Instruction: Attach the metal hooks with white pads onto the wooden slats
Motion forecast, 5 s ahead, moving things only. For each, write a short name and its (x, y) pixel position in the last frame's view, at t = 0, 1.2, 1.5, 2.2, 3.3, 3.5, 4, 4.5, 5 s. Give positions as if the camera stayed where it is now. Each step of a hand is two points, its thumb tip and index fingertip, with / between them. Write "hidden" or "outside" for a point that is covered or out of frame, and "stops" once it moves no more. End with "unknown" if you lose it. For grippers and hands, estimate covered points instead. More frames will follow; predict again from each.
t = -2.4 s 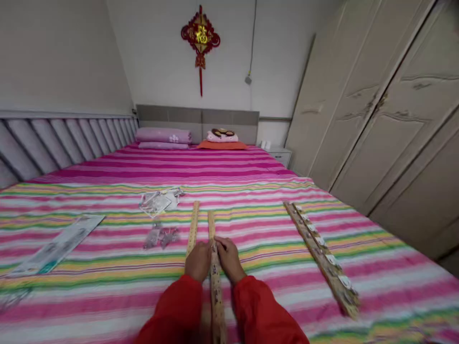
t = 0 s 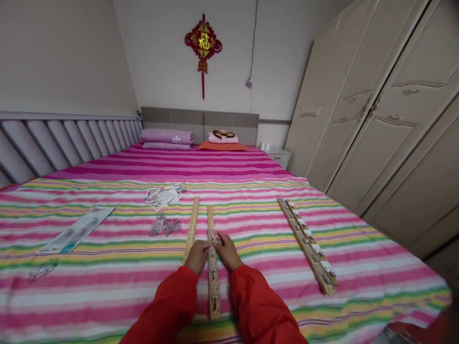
metal hook with clear pad: hidden hidden hidden hidden (156, 236) (155, 235) (156, 234) (181, 229) (211, 249)
left hand: (210, 248)/(217, 246) (209, 253)/(207, 238) (213, 260)/(211, 245) (172, 236)/(169, 234) (161, 236)/(161, 237) (157, 236)/(157, 237) (158, 236)/(156, 237) (185, 234)/(183, 231) (207, 257)/(208, 259)
right hand: (215, 243)/(215, 231) (217, 245)/(219, 228) (217, 253)/(220, 234) (220, 257)/(226, 238) (221, 255)/(225, 238) (221, 255)/(225, 238) (221, 255)/(225, 238) (224, 255)/(226, 242) (228, 244)/(226, 241)

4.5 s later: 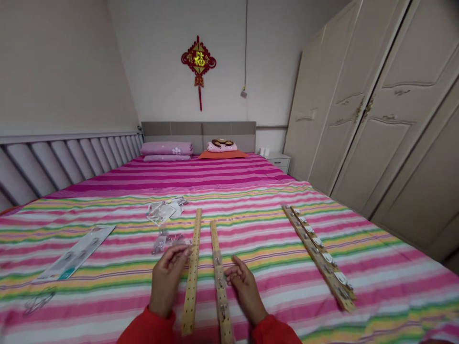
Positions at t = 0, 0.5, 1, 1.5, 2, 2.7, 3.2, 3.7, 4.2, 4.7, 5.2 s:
metal hook with clear pad: (184, 247) (217, 269) (221, 291) (218, 247) (216, 242) (216, 243) (217, 245) (216, 245) (216, 248) (217, 255) (217, 253)
left hand: (188, 253)/(187, 248) (214, 278)/(214, 280) (217, 279)/(213, 284) (217, 245)/(215, 244) (215, 239)/(213, 240) (211, 242)/(213, 242) (213, 244)/(217, 240) (215, 245)/(219, 241) (215, 248)/(216, 250) (211, 254)/(213, 258) (178, 247)/(182, 242)
right hand: (231, 272)/(232, 257) (235, 260)/(232, 257) (223, 282)/(221, 281) (222, 244)/(223, 241) (220, 242)/(221, 242) (220, 244)/(221, 244) (220, 245)/(218, 239) (218, 244)/(212, 238) (218, 242)/(219, 253) (220, 252)/(222, 264) (224, 249)/(223, 258)

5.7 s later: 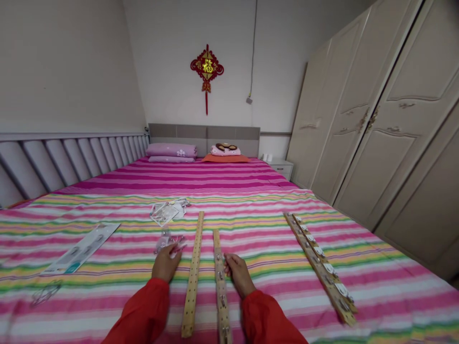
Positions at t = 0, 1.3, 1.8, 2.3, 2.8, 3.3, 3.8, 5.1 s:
metal hook with clear pad: (177, 246) (216, 252) (218, 250) (219, 235) (217, 236) (217, 239) stops
left hand: (180, 250)/(179, 244) (210, 252)/(214, 249) (216, 249)/(215, 245) (220, 236)/(217, 233) (215, 240)/(216, 239) (213, 243)/(215, 238) (215, 241)/(219, 238) (209, 242)/(210, 239)
right hand: (226, 253)/(224, 260) (220, 248)/(218, 245) (222, 249)/(222, 251) (222, 235)/(223, 237) (221, 239)/(221, 240) (220, 240)/(220, 241) (221, 242)/(219, 237) (231, 249)/(228, 243)

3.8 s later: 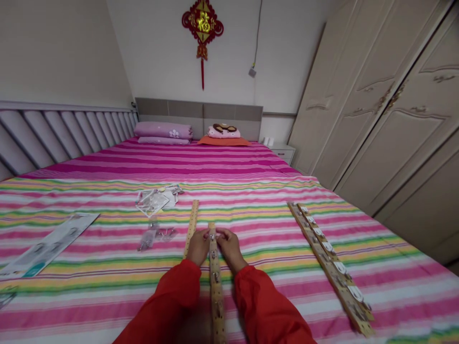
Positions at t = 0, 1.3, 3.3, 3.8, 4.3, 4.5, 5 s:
wooden slat with metal hooks: (216, 283) (216, 283) (299, 260) (310, 262) (311, 268) stops
plain perforated wooden slat: (191, 229) (191, 229) (191, 229) (191, 229) (191, 229) (191, 229) (172, 289)
left hand: (210, 236)/(215, 231) (202, 238)/(204, 234) unknown
right hand: (216, 236)/(214, 230) (229, 246)/(224, 237) (331, 327)/(320, 315) (348, 330)/(337, 316) outside (179, 343)/(189, 303) (183, 319)/(190, 282)

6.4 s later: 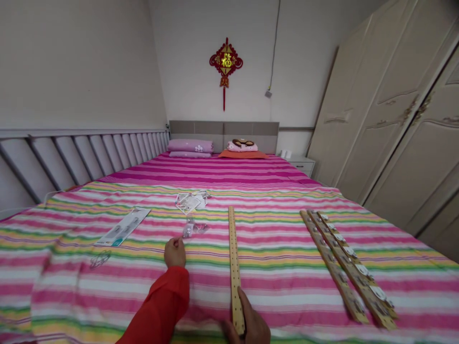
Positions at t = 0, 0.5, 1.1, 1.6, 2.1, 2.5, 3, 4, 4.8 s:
metal hook with clear pad: (187, 232) (187, 231) (185, 240) (188, 260) (192, 261) (193, 260) (204, 265) (235, 336) (244, 336)
left hand: (180, 238)/(182, 240) (183, 236)/(183, 238) (180, 244)/(180, 246) (184, 259)/(184, 261) (187, 262)/(188, 264) (187, 263)/(186, 268) (185, 253)/(187, 256) (236, 327)/(235, 323) (241, 329)/(239, 323)

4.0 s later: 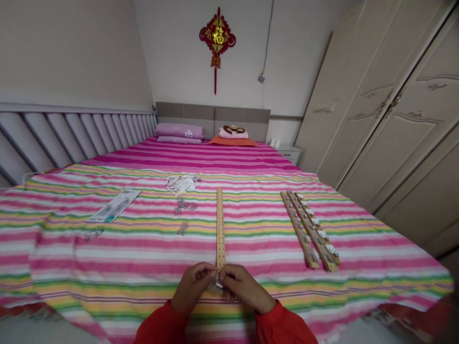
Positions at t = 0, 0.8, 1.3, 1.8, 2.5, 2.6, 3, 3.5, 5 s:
metal hook with clear pad: (217, 281) (224, 280) (224, 258) (223, 266) stops
left hand: (219, 274)/(218, 273) (222, 275)/(221, 273) (217, 251)/(216, 253) (221, 262)/(219, 266) (220, 259)/(218, 264) (221, 258)/(217, 265) (224, 261)/(219, 267) (225, 263)/(219, 270) (192, 230)/(186, 232)
right hand: (218, 277)/(222, 285) (228, 271)/(225, 270) (230, 259)/(231, 265) (227, 265)/(231, 275) (227, 264)/(231, 273) (226, 264)/(230, 274) (226, 264)/(231, 274) (224, 262)/(224, 278) (225, 266)/(223, 278)

